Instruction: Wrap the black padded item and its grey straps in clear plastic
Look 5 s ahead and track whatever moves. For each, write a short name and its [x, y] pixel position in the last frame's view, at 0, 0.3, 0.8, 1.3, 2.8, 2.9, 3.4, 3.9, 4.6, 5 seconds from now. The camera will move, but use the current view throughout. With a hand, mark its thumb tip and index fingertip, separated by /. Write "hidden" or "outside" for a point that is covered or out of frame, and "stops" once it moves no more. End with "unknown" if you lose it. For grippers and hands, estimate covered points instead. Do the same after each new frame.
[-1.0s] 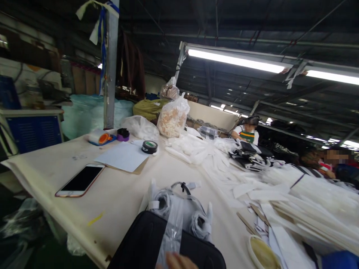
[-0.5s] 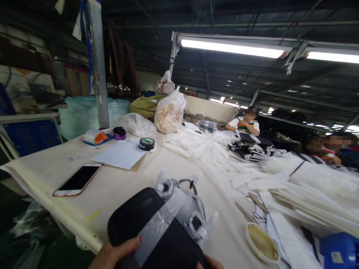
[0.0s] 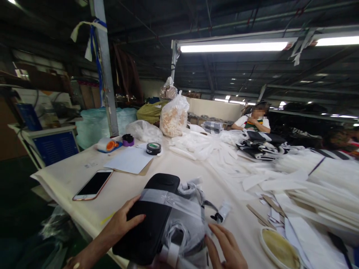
black padded item with grey straps, banded in clear plastic: [167, 218] [169, 219] [170, 221] [173, 222] [173, 214] [173, 214] [174, 215] [177, 209] [178, 207] [178, 207]
left hand: [142, 212]/[141, 197] [158, 223]/[163, 203] [158, 231]/[166, 206] [146, 239]/[152, 212] [149, 215]/[155, 198] [149, 214]/[155, 198] [150, 213]/[158, 200] [156, 213]/[164, 198] [157, 214]/[165, 200] [159, 212]/[167, 199]
right hand: [208, 236]/[205, 226] [212, 211]/[213, 203] [220, 235]/[215, 233] unknown

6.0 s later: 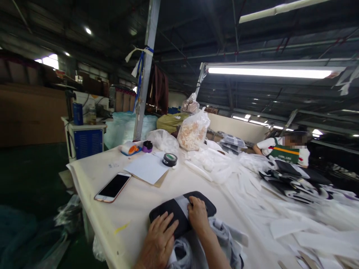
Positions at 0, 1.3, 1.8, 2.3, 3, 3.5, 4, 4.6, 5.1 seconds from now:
black padded item with grey straps, banded in clear plastic: [191, 230] [190, 235] [194, 240] stops
left hand: [169, 235]/[179, 221] [169, 234]/[178, 222] [168, 230]/[178, 219] [168, 220]/[169, 203] [173, 251]/[165, 232] [173, 248]/[168, 231] [173, 252]/[169, 233] stops
right hand: [191, 205]/[187, 199] [183, 211]/[180, 210] [230, 236]/[228, 222] [236, 249]/[232, 244] outside/[228, 251] [189, 268]/outside [186, 263]/outside [189, 262]/[185, 244] [188, 251]/[179, 240]

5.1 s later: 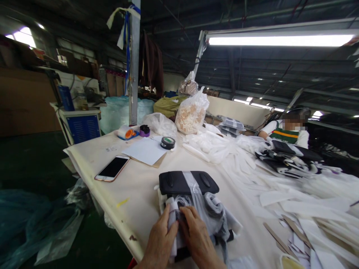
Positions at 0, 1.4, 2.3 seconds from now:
left hand: [174, 220]/[170, 205] [196, 220]/[200, 207] [207, 205]/[205, 207]
right hand: [185, 218]/[177, 210] [236, 221]/[235, 214] [229, 222]/[224, 223]

